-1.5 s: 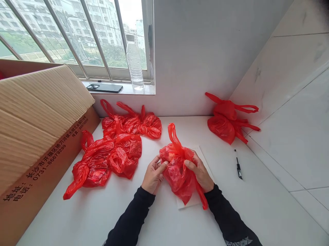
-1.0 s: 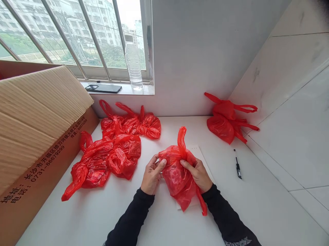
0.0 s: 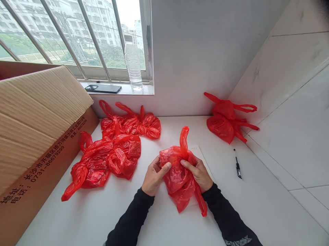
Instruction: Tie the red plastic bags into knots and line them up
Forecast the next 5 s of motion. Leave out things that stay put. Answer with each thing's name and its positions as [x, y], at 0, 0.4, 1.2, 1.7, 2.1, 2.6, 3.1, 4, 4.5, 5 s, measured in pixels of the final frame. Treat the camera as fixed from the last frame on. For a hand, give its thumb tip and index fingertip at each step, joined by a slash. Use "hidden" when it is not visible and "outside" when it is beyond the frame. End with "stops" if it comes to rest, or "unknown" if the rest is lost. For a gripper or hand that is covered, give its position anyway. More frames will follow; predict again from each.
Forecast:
knotted red plastic bag: [179, 175] [177, 178] [177, 177] [179, 174] [179, 171] [186, 161] [183, 163] [155, 154] [148, 153] [148, 153]
left hand: [171, 164]/[171, 154] [168, 162]/[169, 154] [171, 165]/[169, 157] [171, 167]/[169, 156] [177, 171]/[172, 154] [181, 181]/[173, 151] [175, 168]/[172, 151] [162, 164]/[160, 150] [174, 162]/[174, 156] [182, 173]/[185, 168]
right hand: [183, 161]/[181, 160] [179, 165]/[178, 165] [179, 164]/[177, 160] [184, 159]/[181, 156] [184, 159]/[182, 155] [192, 153]/[191, 149] [189, 156]/[189, 149] [180, 163]/[177, 153] [201, 146]/[198, 143] [225, 121]/[230, 117]

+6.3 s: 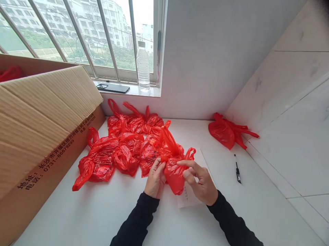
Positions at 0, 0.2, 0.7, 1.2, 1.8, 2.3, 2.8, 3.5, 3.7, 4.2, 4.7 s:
knotted red plastic bag: [175, 171] [169, 166] [180, 180] [179, 179] [179, 182] [181, 179] [179, 181] [178, 178] [175, 176] [174, 173] [174, 173]
left hand: [166, 162]/[165, 160] [158, 163]/[159, 159] [171, 164]/[172, 155] [174, 168]/[171, 155] [177, 173]/[173, 160] [176, 168]/[173, 158] [179, 172]/[176, 165] [175, 170]/[172, 162] [167, 163]/[170, 158] [178, 172]/[174, 166] [176, 170]/[173, 164]
right hand: [186, 172]/[178, 164] [204, 152]/[199, 149] [185, 163]/[182, 158] [188, 162]/[182, 161] [186, 165]/[184, 163] [189, 162]/[186, 160] [183, 167]/[182, 158] [191, 161]/[184, 153] [184, 167]/[181, 158] [184, 168]/[182, 162] [185, 166]/[182, 163]

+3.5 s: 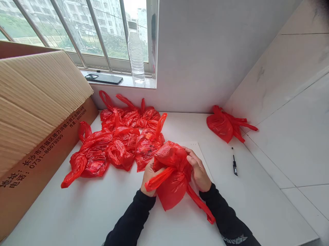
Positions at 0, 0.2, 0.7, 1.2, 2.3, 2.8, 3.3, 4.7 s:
knotted red plastic bag: [172, 174] [169, 171] [169, 168] [168, 168] [178, 162] [178, 160] [172, 157] [172, 157]
left hand: [170, 165]/[167, 156] [161, 158]/[165, 153] [173, 167]/[169, 161] [171, 164]/[168, 159] [170, 167]/[169, 150] [172, 165]/[170, 151] [171, 164]/[165, 149] [171, 165]/[167, 152]
right hand: [186, 156]/[179, 148] [180, 162]/[176, 152] [179, 162]/[177, 157] [180, 160]/[177, 157] [189, 153]/[186, 149] [190, 152]/[187, 147] [183, 158]/[182, 149] [180, 165]/[179, 152]

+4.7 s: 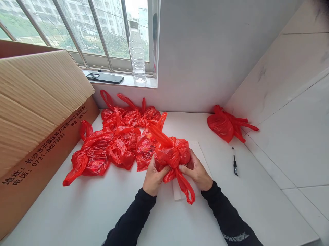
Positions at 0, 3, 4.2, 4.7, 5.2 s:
knotted red plastic bag: [172, 156] [114, 115] stops
knotted red plastic bag: [221, 124] [220, 120] [170, 160] [173, 161] [173, 161]
left hand: [172, 164]/[167, 151] [178, 164]/[178, 161] [170, 160]/[169, 150] [173, 163]/[172, 156] [172, 163]/[172, 153]
right hand: [181, 165]/[179, 151] [223, 126]/[225, 123] [179, 159]/[180, 158] [179, 161]/[180, 160] [180, 159]/[181, 161]

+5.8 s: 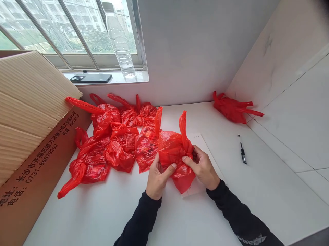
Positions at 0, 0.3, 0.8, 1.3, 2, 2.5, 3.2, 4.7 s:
knotted red plastic bag: [176, 157] [176, 158] [176, 157] [174, 161] [175, 159] [176, 162] [179, 175] [173, 154]
left hand: [176, 164]/[172, 151] [174, 163]/[170, 151] [175, 168]/[170, 152] [166, 157]/[167, 149] [176, 166]/[171, 151] [168, 159]/[169, 148] [180, 167]/[179, 158] [169, 162]/[165, 147]
right hand: [183, 157]/[184, 156] [186, 156]/[184, 154] [186, 153]/[183, 150] [181, 160]/[181, 155] [184, 156]/[182, 151] [202, 146]/[185, 148] [188, 153]/[182, 152] [178, 169]/[171, 161]

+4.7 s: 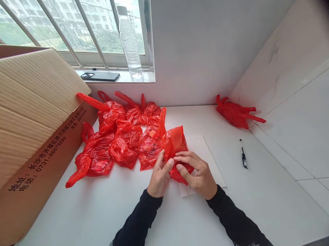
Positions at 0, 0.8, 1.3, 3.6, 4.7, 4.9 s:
knotted red plastic bag: [177, 152] [170, 153] [171, 161] [131, 110] stops
knotted red plastic bag: [236, 115] [236, 115] [236, 115] [236, 115] [181, 145] [177, 148]
left hand: [171, 160]/[168, 145] [166, 154]/[166, 144] [172, 163]/[170, 152] [157, 120]/[153, 112] [176, 155]/[174, 143] [173, 155]/[172, 151]
right hand: [180, 167]/[174, 159] [180, 161]/[177, 157] [184, 156]/[182, 147] [192, 143]/[188, 140] [197, 138]/[193, 141] [197, 141]/[192, 142]

